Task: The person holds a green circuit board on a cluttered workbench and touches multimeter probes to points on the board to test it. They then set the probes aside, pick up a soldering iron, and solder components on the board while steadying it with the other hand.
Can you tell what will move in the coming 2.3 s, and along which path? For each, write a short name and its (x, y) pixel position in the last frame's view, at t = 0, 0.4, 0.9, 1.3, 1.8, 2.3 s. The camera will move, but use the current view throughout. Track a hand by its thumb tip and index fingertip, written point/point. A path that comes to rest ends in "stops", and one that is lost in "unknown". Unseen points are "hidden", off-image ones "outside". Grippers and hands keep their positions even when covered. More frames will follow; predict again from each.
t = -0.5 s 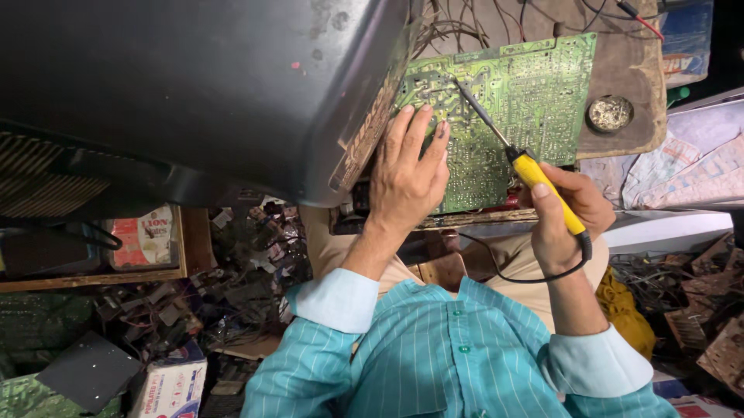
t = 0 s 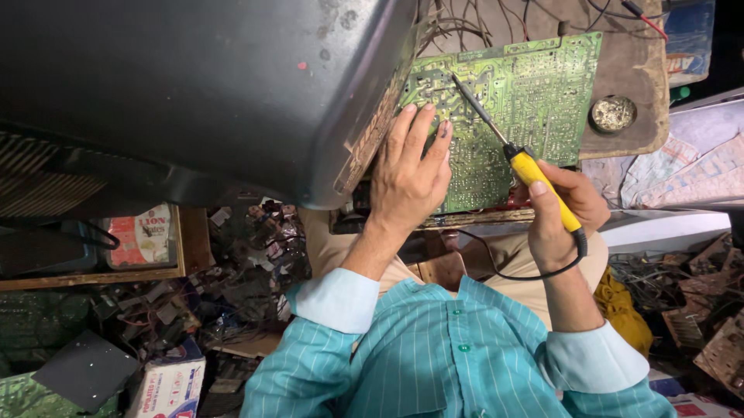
yellow-handled soldering iron: (523, 165) (524, 166) (557, 165) (589, 182) (575, 190) (572, 170)
right hand: (539, 183)/(542, 168) (539, 184)/(542, 170) (576, 189)/(574, 176) (608, 207)/(608, 192) (592, 207)/(594, 195) (593, 188)/(592, 171)

